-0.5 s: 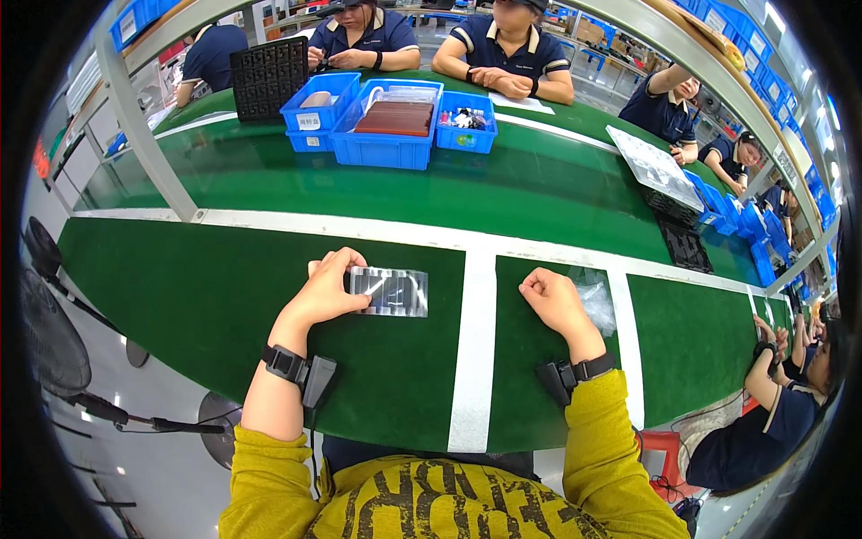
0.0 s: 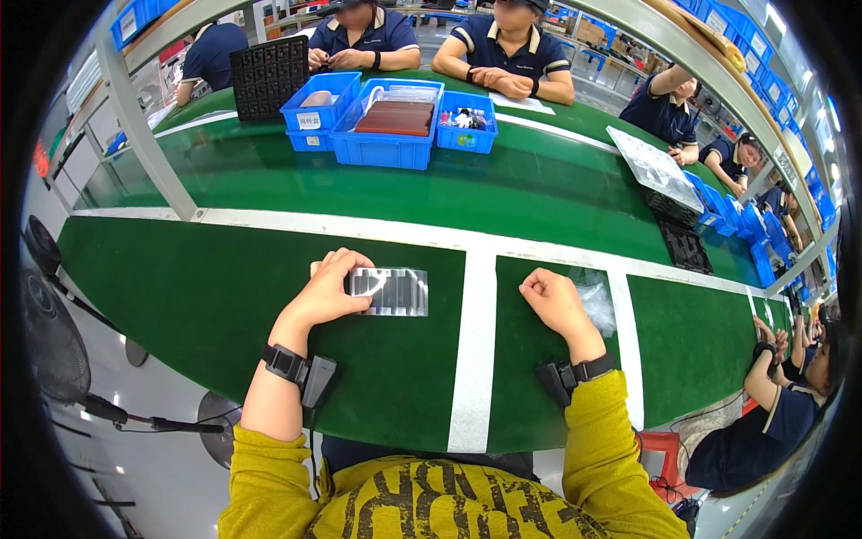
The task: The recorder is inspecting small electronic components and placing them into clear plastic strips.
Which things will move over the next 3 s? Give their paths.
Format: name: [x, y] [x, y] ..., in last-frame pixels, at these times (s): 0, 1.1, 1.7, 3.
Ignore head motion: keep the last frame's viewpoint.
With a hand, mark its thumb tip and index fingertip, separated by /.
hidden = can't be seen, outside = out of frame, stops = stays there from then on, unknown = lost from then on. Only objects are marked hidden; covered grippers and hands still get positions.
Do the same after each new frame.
left hand: [364, 304]/[369, 272] [374, 303]/[392, 274] [386, 298]/[395, 267] [432, 301]/[441, 273]
right hand: [524, 289]/[530, 290] [412, 317]/[419, 275] [430, 299]/[437, 298] [532, 276]/[531, 276]

